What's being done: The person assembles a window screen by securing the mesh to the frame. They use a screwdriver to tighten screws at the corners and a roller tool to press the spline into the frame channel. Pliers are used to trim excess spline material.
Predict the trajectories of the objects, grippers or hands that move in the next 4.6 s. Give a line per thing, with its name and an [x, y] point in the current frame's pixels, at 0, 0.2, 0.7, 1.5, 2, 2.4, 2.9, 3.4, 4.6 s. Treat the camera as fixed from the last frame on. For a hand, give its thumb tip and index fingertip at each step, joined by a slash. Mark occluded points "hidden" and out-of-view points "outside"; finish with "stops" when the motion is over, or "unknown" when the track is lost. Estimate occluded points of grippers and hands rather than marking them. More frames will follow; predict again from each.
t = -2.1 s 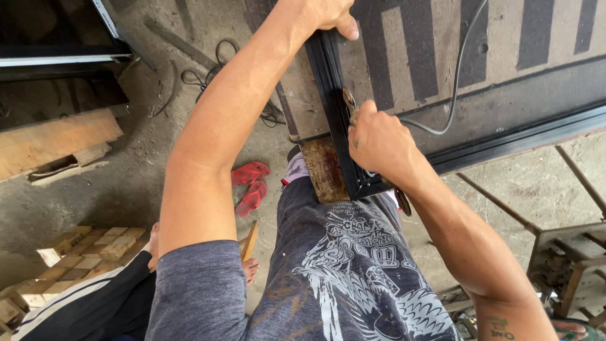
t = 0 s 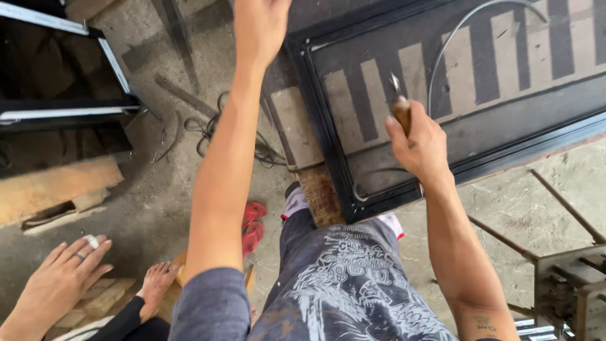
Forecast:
wooden-handled spline roller: [404, 121] [423, 134] [428, 184] stops
black and yellow screwdriver: hidden hidden hidden [369, 116] [357, 114] [348, 123] [320, 120] [365, 120] [361, 120]
right hand: [384, 120]/[396, 106] [418, 140]/[439, 116] outside [391, 118]/[386, 102] [365, 114]/[365, 100] [346, 120]/[348, 109] [324, 122]/[317, 109] [378, 125]/[374, 110] [368, 127]/[361, 107]

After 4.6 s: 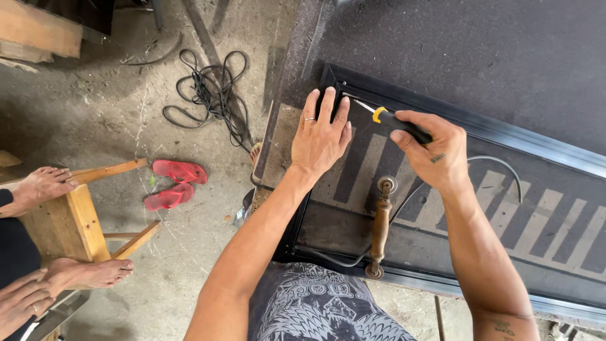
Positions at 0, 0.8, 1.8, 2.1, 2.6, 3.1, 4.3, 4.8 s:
black and yellow screwdriver: [392, 121] [357, 84] [380, 87] [363, 90] [429, 136] [364, 268] [345, 248] [339, 237]
left hand: [348, 124]/[346, 99] [353, 114]/[349, 86] [352, 115]/[346, 90] [351, 116]/[346, 91] [330, 102]/[329, 87] [312, 234]/[321, 216] [319, 220]/[321, 215] [318, 216]/[319, 211]
right hand: [393, 131]/[400, 112] [359, 86]/[366, 82] [380, 87]/[384, 77] [362, 93]/[367, 87] [433, 154]/[434, 130] [372, 281]/[368, 259] [344, 255]/[341, 242] [344, 244]/[342, 231]

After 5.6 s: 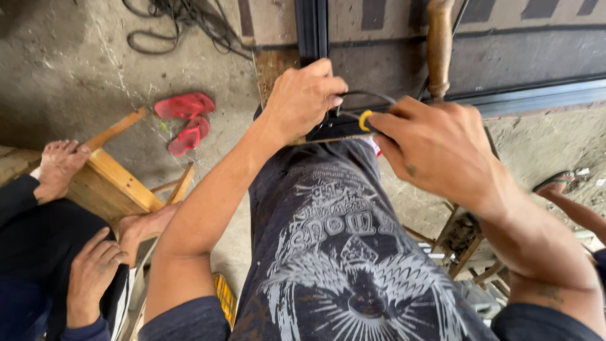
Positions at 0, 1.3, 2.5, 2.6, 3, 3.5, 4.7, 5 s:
black and yellow screwdriver: [375, 123] [351, 121] [361, 126] [353, 126] [390, 142] [370, 129] [384, 129] [376, 138]
gray rubber spline cord: [460, 17] [394, 97] [407, 91] [407, 95] [414, 108] [411, 96] [418, 93] [415, 103]
left hand: [341, 96]/[341, 89] [342, 96]/[343, 88] [320, 133]/[324, 122] [321, 133]/[324, 121] [323, 130]/[327, 118] [325, 130]/[329, 115] [324, 137]/[330, 124] [321, 134]/[330, 125]
right hand: [376, 136]/[374, 123] [351, 138]/[358, 129] [366, 140]/[356, 128] [365, 139]/[356, 130] [389, 153]/[381, 138] [379, 142]/[371, 128] [390, 148]/[387, 129] [380, 147]/[374, 130]

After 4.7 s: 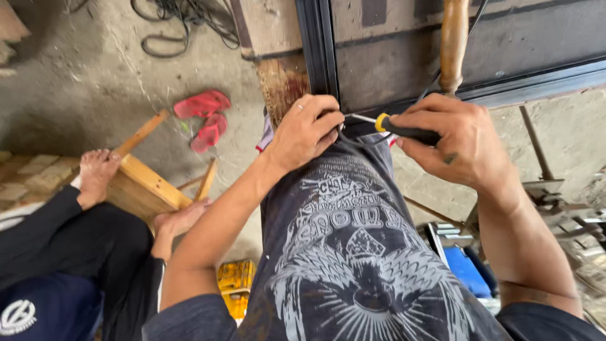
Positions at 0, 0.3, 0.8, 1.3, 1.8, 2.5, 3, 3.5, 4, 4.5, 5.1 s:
wooden-handled spline roller: [454, 36] [454, 36] [454, 36] [454, 36] [472, 15] [501, 38] stops
black and yellow screwdriver: [396, 127] [388, 137] [361, 132] outside [502, 48] [490, 105] [372, 161] [362, 143] [368, 105] [422, 151] [362, 126]
gray rubber spline cord: [431, 85] [429, 95] [422, 97] [418, 108] [438, 89] outside outside outside outside outside outside
left hand: [336, 141]/[340, 128] [333, 138]/[341, 128] [335, 139]/[340, 121] [344, 138]/[352, 123] [356, 128]/[349, 122] [340, 67]/[365, 42] [349, 79]/[355, 83] [355, 75]/[363, 82] [358, 72]/[369, 81] [352, 65]/[363, 80] [348, 70]/[366, 77]
right hand: [403, 146]/[399, 127] [393, 146]/[385, 129] [372, 148]/[362, 139] [525, 117]/[531, 87] [466, 62]/[496, 58] [472, 112]/[488, 96] [360, 168]/[377, 149] [353, 151]/[368, 132] [356, 126]/[364, 110] [411, 155]/[418, 127] [352, 141]/[363, 124]

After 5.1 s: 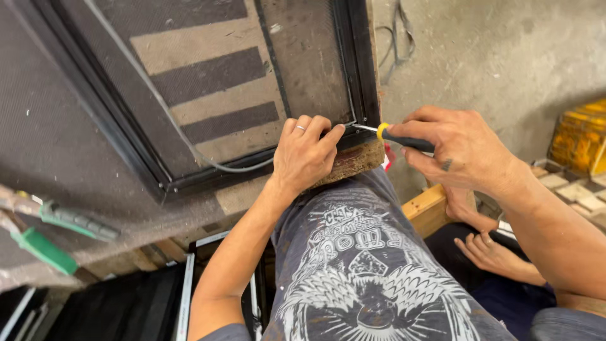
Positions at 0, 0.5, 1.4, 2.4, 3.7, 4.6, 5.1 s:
black and yellow screwdriver: [396, 135] [373, 126] [396, 129] [391, 141] [388, 139] [386, 135] [382, 137]
gray rubber spline cord: [163, 106] [137, 106] [143, 96] [124, 99] [153, 70] [139, 87] [139, 75]
right hand: [409, 153]/[393, 134] [385, 146]/[380, 133] [407, 148]/[399, 133] [400, 150]/[388, 133] [390, 150]/[387, 135] [397, 142]/[396, 140] [386, 151]/[394, 143]

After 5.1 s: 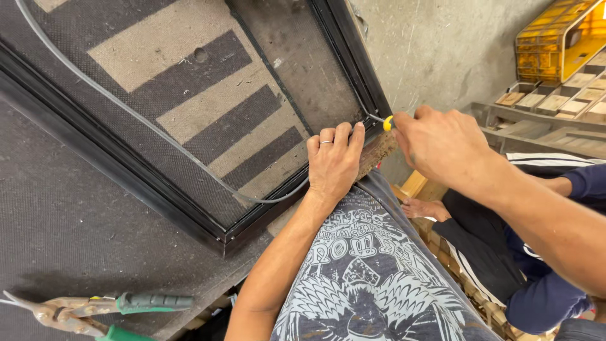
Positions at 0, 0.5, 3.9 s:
wooden-handled spline roller: [309, 4] [309, 4] [363, 193]
black and yellow screwdriver: [393, 124] [390, 131] [230, 175]
gray rubber spline cord: [147, 125] [136, 133] [275, 199]
right hand: [400, 138]/[406, 128] [402, 147]/[406, 140] [342, 200]/[340, 189]

